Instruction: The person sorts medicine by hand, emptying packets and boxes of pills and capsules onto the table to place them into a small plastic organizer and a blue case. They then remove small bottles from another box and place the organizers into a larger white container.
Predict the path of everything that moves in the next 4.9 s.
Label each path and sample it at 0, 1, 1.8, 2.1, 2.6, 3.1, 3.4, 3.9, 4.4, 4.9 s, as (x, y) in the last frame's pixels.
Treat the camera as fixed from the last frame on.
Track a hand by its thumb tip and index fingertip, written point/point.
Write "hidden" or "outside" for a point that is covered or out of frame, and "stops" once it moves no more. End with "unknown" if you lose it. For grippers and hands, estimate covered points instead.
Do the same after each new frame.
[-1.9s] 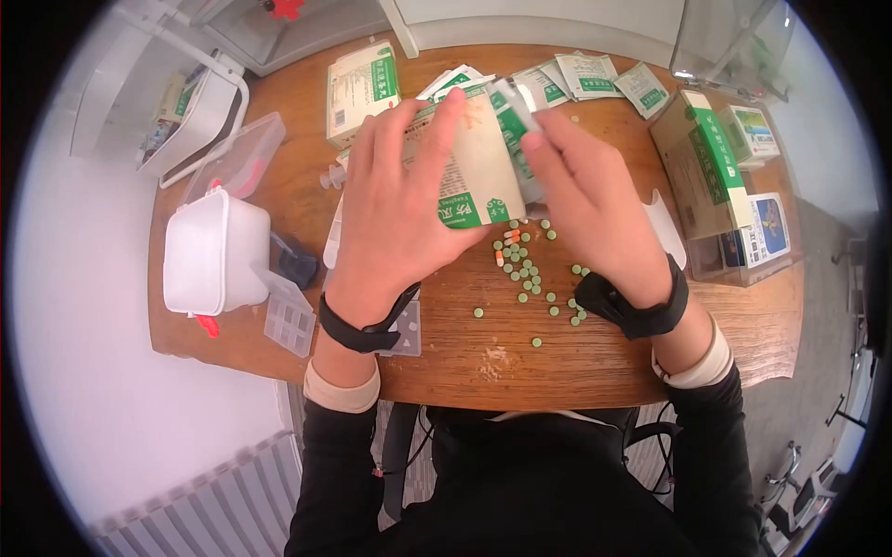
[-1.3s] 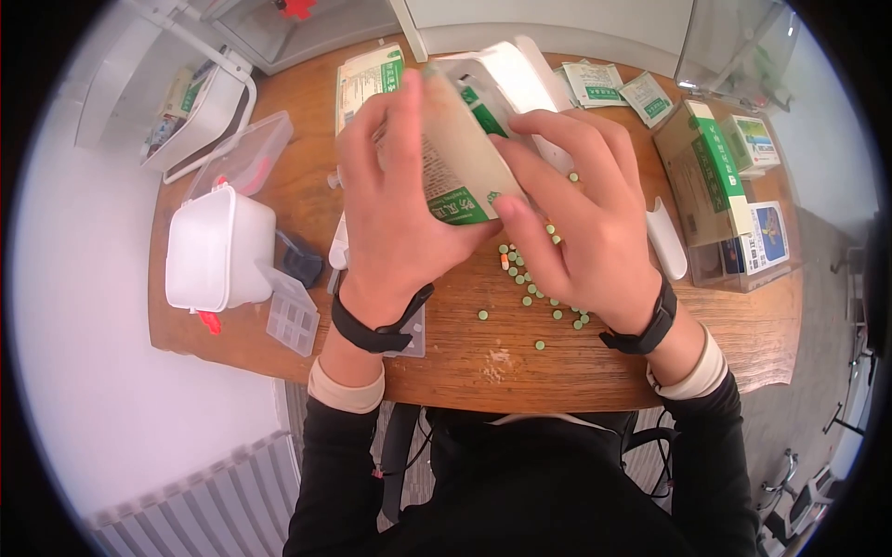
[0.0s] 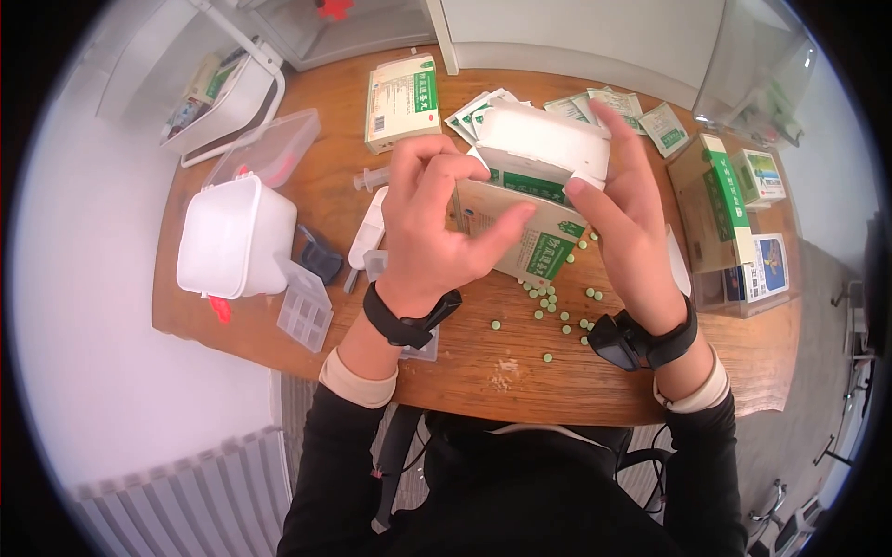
cream and green medicine box: (527, 209) (520, 231) (518, 241) (499, 235) (641, 221) (775, 196) (759, 186) (741, 180) (744, 199) (740, 188)
left hand: (510, 205)/(477, 164) (518, 222)/(499, 149) (478, 184)/(501, 169) (442, 173)/(470, 168) (310, 151)/(398, 82) (457, 180)/(499, 194) (467, 190)/(499, 201) (476, 208)/(504, 213) (760, 220)/(805, 213) (770, 182)/(793, 188)
right hand: (574, 184)/(580, 115) (565, 220)/(539, 181) (532, 256)/(516, 224) (521, 258)/(519, 189) (713, 285)/(744, 167) (800, 188)/(808, 165) (770, 168)/(778, 145) (778, 218)/(766, 202) (751, 273)/(734, 238) (751, 270)/(732, 232)

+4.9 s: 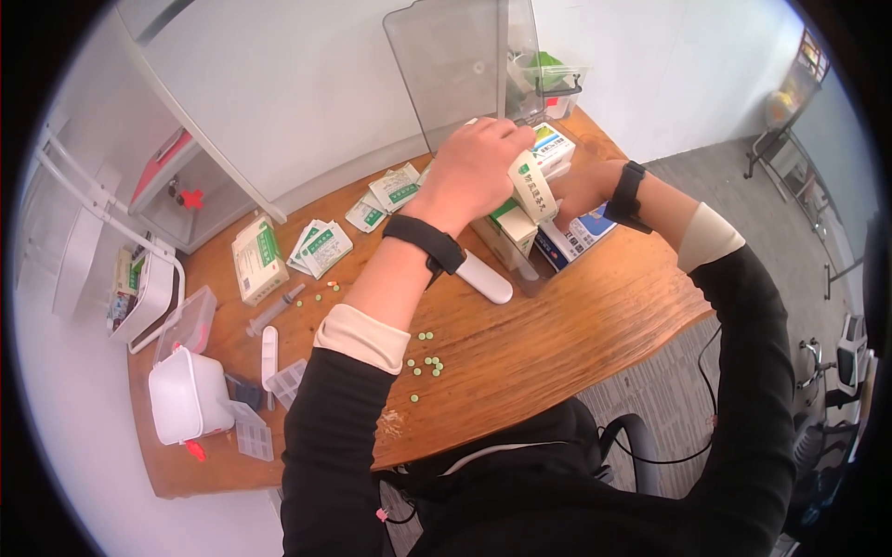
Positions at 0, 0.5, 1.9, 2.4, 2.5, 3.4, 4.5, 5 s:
blue and white medicine box: (577, 233) (578, 234) (578, 234) (582, 229) (582, 227) (548, 250) (570, 239) (570, 239)
left hand: (497, 161)/(523, 145) (490, 169)/(517, 154) (539, 195)/(532, 187) (549, 237)/(550, 193) (536, 233)/(542, 187) (524, 205)/(530, 178) (276, 401)/(262, 371) (284, 350)/(289, 336)
right hand: (559, 231)/(532, 213) (581, 242)/(537, 206) (609, 227)/(569, 205) (610, 223)/(572, 198) (612, 224)/(574, 196) (578, 255)/(547, 226) (386, 250)/(380, 240) (336, 170)/(330, 184)

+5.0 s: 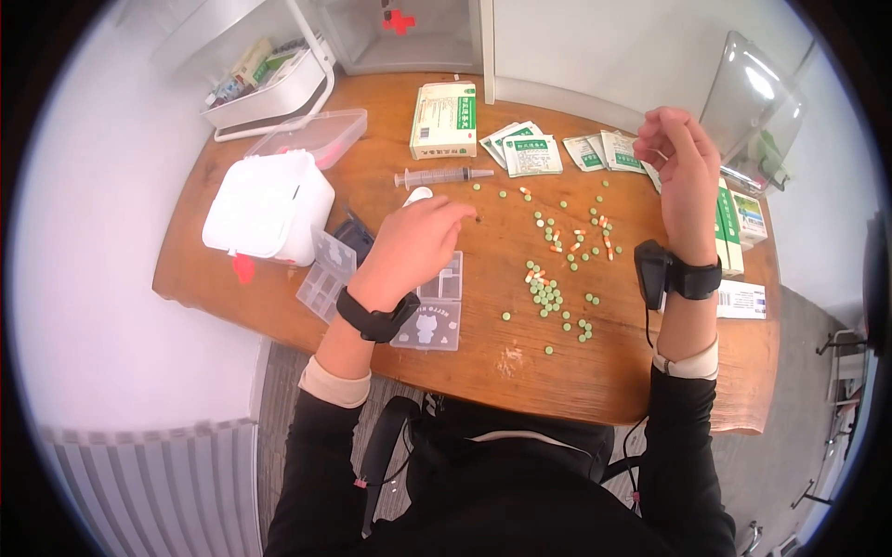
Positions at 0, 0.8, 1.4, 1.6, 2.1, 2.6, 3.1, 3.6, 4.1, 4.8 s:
cream and green medicine box: (445, 120) (445, 117) (419, 135) stops
green and white sachet: (532, 155) (532, 155) (532, 155) (537, 157) (555, 162) (544, 156) (510, 172) (484, 168) (485, 168) hidden
green and white sachet: hidden hidden hidden hidden hidden (521, 127) (521, 127) (526, 144) (548, 139) (511, 177)
left hand: (454, 224)/(467, 213) (461, 129)/(426, 95) (530, 160)/(522, 122) (529, 165)/(524, 137) (557, 150)/(554, 143) (488, 127)/(530, 129) (461, 128)/(527, 127) (462, 138)/(488, 134) (466, 138)/(490, 131) (482, 141)/(524, 132)
right hand: (668, 114)/(649, 118) (656, 132)/(638, 140) (630, 138)/(616, 149) (637, 137)/(619, 146) (585, 160)/(579, 162) (563, 165)/(567, 166) (546, 187)/(543, 178) (531, 150)/(530, 124) (545, 147)/(554, 120) (537, 182)/(530, 165)

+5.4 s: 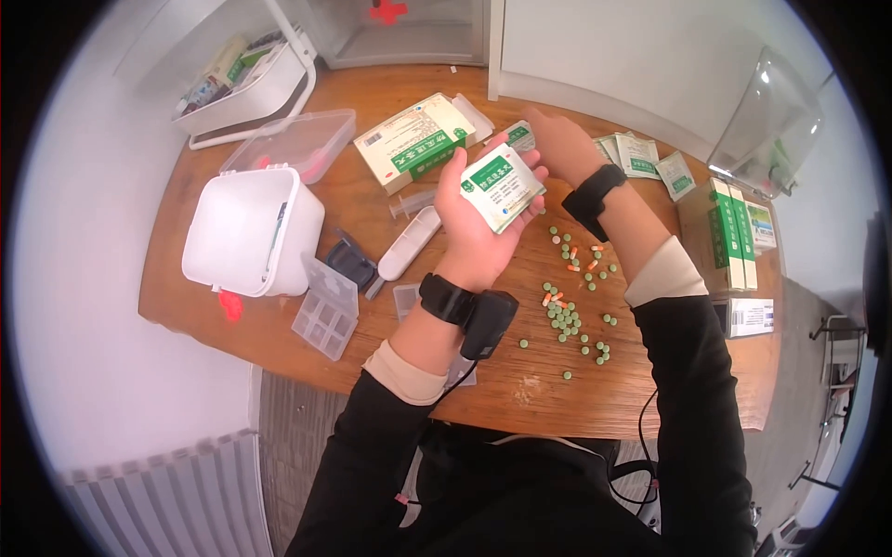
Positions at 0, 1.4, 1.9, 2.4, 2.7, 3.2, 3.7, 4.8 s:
cream and green medicine box: (415, 141) (415, 141) (415, 141) (415, 141) (423, 135) (552, 174) (560, 181) (545, 183)
bunch of green and white sachets: (519, 136) (554, 205) (571, 212) (591, 191) (601, 189) (716, 158) (652, 150) (630, 170)
left hand: (458, 148)/(506, 133) (496, 147)/(567, 151) (591, 218)/(574, 207) (503, 144)/(461, 99) (438, 160)/(417, 97) (556, 230)/(555, 106) (553, 227)/(568, 124) (540, 227)/(553, 128)
right hand: (525, 149)/(528, 118) (566, 210)/(568, 194) (587, 222)/(584, 195) (604, 192)/(605, 195) (617, 189)/(612, 192) (737, 169)/(718, 142) (663, 155)/(649, 146) (645, 171)/(635, 170)

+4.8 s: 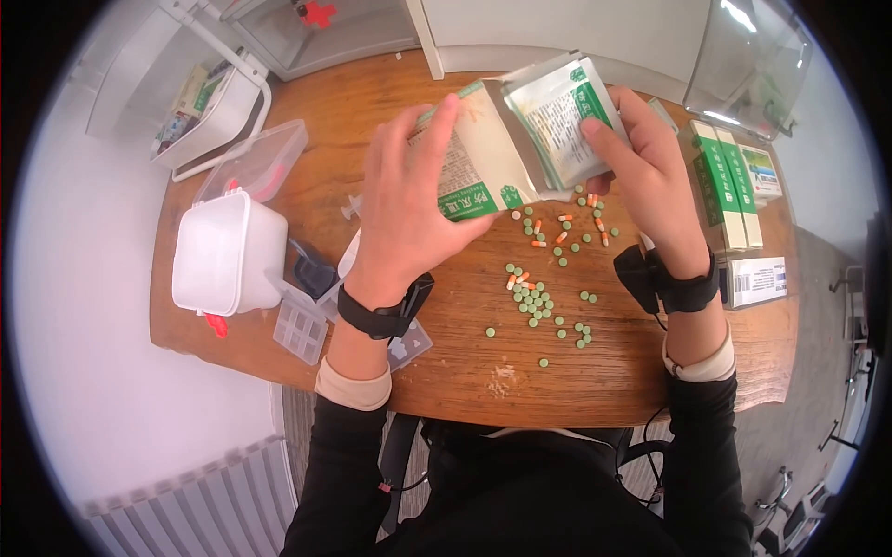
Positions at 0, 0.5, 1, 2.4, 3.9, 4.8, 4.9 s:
cream and green medicine box: (471, 157) (472, 156) (489, 168) (392, 124) (385, 132) stops
bunch of green and white sachets: (564, 123) (552, 133) (541, 139) hidden hidden hidden hidden
green and white sachet: hidden hidden hidden hidden (552, 189) (510, 169) (509, 169)
left hand: (483, 206)/(457, 96) (484, 205)/(458, 95) (492, 216)/(488, 112) (402, 148)/(388, 85) (530, 178)/(539, 163) (483, 178)/(492, 149) (481, 177)/(491, 147)
right hand: (585, 121)/(577, 122) (569, 137)/(568, 133) (546, 175)/(562, 183) (603, 118)/(597, 108) (558, 143)/(555, 146) (587, 150)/(593, 138) (588, 148)/(597, 143)

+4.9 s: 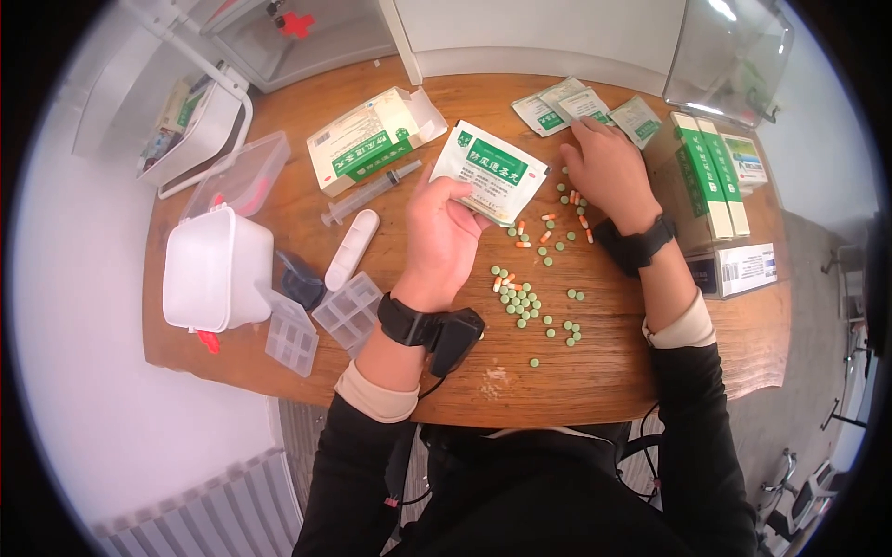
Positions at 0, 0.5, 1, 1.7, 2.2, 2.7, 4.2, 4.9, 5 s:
green and white sachet: (587, 109) (574, 139) (582, 139) (488, 175) (475, 181) (466, 186) hidden hidden hidden
green and white sachet: (563, 95) (563, 95) (563, 95) (563, 95) (563, 95) (562, 100) (473, 179) (461, 190) (463, 191)
green and white sachet: (539, 114) (539, 114) (539, 114) (539, 114) (539, 114) (539, 114) (539, 114) (518, 154) (527, 157)
left hand: (461, 181)/(470, 151) (456, 179)/(463, 148) (459, 178)/(460, 155) (427, 156)/(475, 143) (446, 165)/(451, 137) (435, 169)/(438, 142) (415, 162)/(426, 149) (427, 163)/(440, 154) (429, 162)/(442, 153)
right hand: (569, 146)/(578, 140) (590, 119)/(589, 107) (582, 156)/(587, 137) (553, 153)/(537, 149) (570, 133)/(549, 129) (563, 117)/(566, 100) (522, 189)/(502, 179) (515, 109)/(511, 110) (526, 111)/(518, 114)

